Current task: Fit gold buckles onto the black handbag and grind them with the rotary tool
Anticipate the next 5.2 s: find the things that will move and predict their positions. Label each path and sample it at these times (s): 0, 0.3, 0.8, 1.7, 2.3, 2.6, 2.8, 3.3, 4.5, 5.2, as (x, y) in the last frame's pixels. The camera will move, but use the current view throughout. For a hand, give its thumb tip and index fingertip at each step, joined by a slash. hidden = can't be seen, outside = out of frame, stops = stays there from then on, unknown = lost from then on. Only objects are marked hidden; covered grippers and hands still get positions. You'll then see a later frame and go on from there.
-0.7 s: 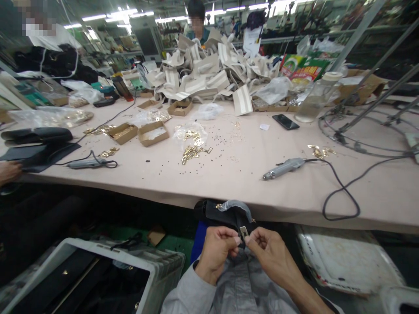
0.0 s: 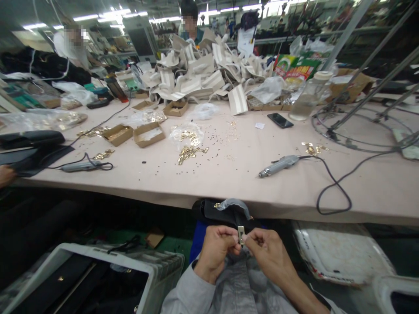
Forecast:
black handbag: (224, 215) (225, 216) (228, 217) (236, 215) (238, 217) (237, 216) (236, 215) (231, 212) stops
gold buckle: (242, 235) (241, 238) (242, 240) (244, 239) (244, 240) (243, 240) (243, 239) (248, 220) (246, 217) (244, 216)
left hand: (241, 238)/(240, 237) (242, 237)/(240, 241) (245, 238)/(242, 244) (248, 228)/(244, 237) (247, 234)/(242, 238) (246, 231)/(238, 234) (245, 230)/(237, 235) (245, 225)/(243, 219) (245, 217)/(247, 221) (243, 216)/(247, 223)
right hand: (246, 238)/(251, 252) (243, 237)/(249, 253) (242, 232)/(247, 245) (245, 240)/(247, 250) (245, 243)/(247, 256) (243, 242)/(246, 251) (247, 244)/(241, 238) (251, 220)/(249, 226) (249, 218)/(246, 224) (245, 218)/(242, 223)

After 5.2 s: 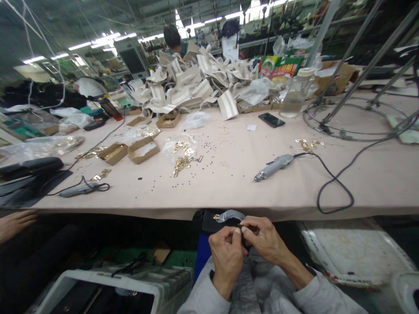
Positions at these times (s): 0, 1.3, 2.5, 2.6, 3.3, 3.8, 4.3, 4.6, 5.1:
black handbag: (226, 225) (225, 233) (223, 238) (224, 237) (217, 230) (209, 236) (208, 227) stops
gold buckle: (241, 227) (239, 231) hidden hidden hidden (198, 210) (202, 210) (201, 217) (198, 212)
left hand: (239, 227)/(245, 234) (241, 239)/(246, 234) (217, 224)/(219, 213) (217, 224)/(219, 220) (205, 216)/(204, 215) (199, 218)/(198, 216) (200, 220)/(198, 216) (199, 226)/(194, 221) (198, 219)/(191, 216)
right hand: (243, 229)/(240, 234) (239, 220)/(242, 233) (216, 214)/(222, 221) (214, 216)/(220, 222) (200, 205)/(207, 211) (199, 214)/(201, 214) (194, 164)/(195, 162) (192, 162)/(195, 160) (188, 163)/(192, 160)

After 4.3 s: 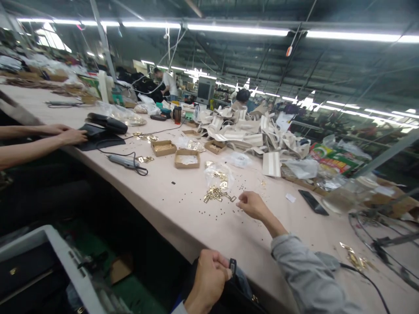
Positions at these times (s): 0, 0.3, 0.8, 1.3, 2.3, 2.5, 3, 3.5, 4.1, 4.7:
black handbag: (234, 295) (235, 299) (234, 296) outside outside outside outside outside outside outside
gold buckle: (232, 265) (231, 274) (231, 266) (233, 265) (247, 278) hidden hidden hidden hidden hidden
gold buckle backing plate: (232, 199) (231, 200) (230, 197) (235, 212) (254, 273) (249, 281) (245, 281) (243, 282) (244, 279) hidden
left hand: (226, 278)/(227, 270) (225, 286)/(223, 275) (227, 275)/(223, 266) (228, 274)/(230, 267) (244, 287)/(245, 282) (245, 286)/(246, 281) (248, 286)/(248, 283) (248, 288)/(249, 286) (251, 292)/(253, 287) (253, 284)/(254, 289)
right hand: (238, 206)/(239, 205) (230, 199)/(233, 199) (228, 198)/(232, 198) (252, 239)/(250, 242) (264, 273)/(257, 264) (258, 272)/(251, 268) (255, 272)/(251, 274) (252, 274)/(249, 278) (255, 275)/(248, 272) (258, 275)/(252, 277)

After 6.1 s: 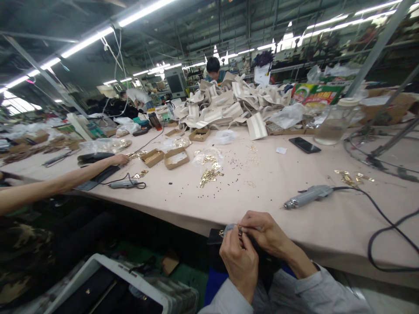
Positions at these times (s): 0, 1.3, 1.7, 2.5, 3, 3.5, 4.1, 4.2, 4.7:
black handbag: (252, 257) (251, 259) (249, 256) (249, 255) (250, 254) (248, 249) stops
gray corded rotary tool: (309, 196) (309, 196) (309, 196) (300, 191) (301, 182) (288, 178) stops
left hand: (240, 233)/(242, 228) (241, 230)/(244, 228) (242, 229)/(245, 230) (245, 231)/(247, 238) stops
right hand: (242, 228)/(240, 234) (239, 224)/(238, 224) (239, 225)/(237, 225) (293, 187)/(311, 188) (292, 174)/(297, 174) (282, 170)/(288, 171) stops

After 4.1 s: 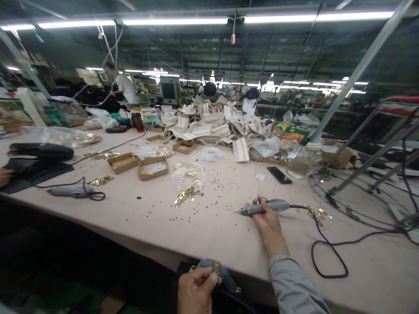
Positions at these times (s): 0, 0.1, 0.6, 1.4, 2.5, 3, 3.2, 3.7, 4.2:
black handbag: (221, 296) (221, 296) (222, 297) (222, 300) outside stops
gold buckle backing plate: (217, 268) (217, 268) (217, 270) (217, 271) (221, 279) (222, 280) (222, 279) (222, 278) (225, 281)
gray corded rotary tool: (265, 208) (265, 208) (267, 208) (267, 210) (266, 257) (266, 258) (263, 258) (261, 259) (257, 275)
left hand: (218, 272)/(221, 277) (218, 272)/(220, 277) (221, 272)/(221, 279) (221, 273)/(221, 281) (221, 286)/(228, 291) (224, 286)/(230, 295) (223, 287)/(230, 295) (222, 286)/(229, 293) (226, 290)/(234, 299)
right hand: (261, 199)/(265, 199) (261, 199)/(266, 199) (262, 199)/(266, 200) (262, 199)/(267, 201) (251, 236)/(257, 229) (248, 238)/(258, 230) (246, 237)/(255, 230) (243, 240)/(251, 231) (232, 263)/(236, 251)

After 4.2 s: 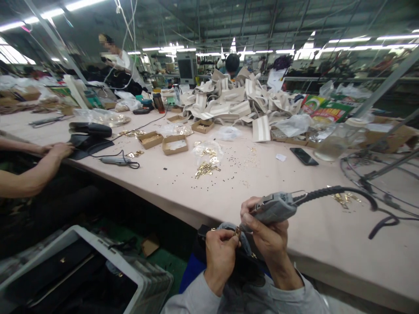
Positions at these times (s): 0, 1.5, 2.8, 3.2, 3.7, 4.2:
black handbag: (239, 260) (241, 258) (242, 257) (244, 253) hidden hidden
gray corded rotary tool: (269, 211) (281, 218) (299, 211) (293, 174) (279, 176) (276, 175)
right hand: (246, 214)/(250, 207) (258, 227)/(259, 220) (289, 196)/(289, 197) (286, 169)/(290, 169) (274, 171)/(279, 171) (272, 169)/(276, 170)

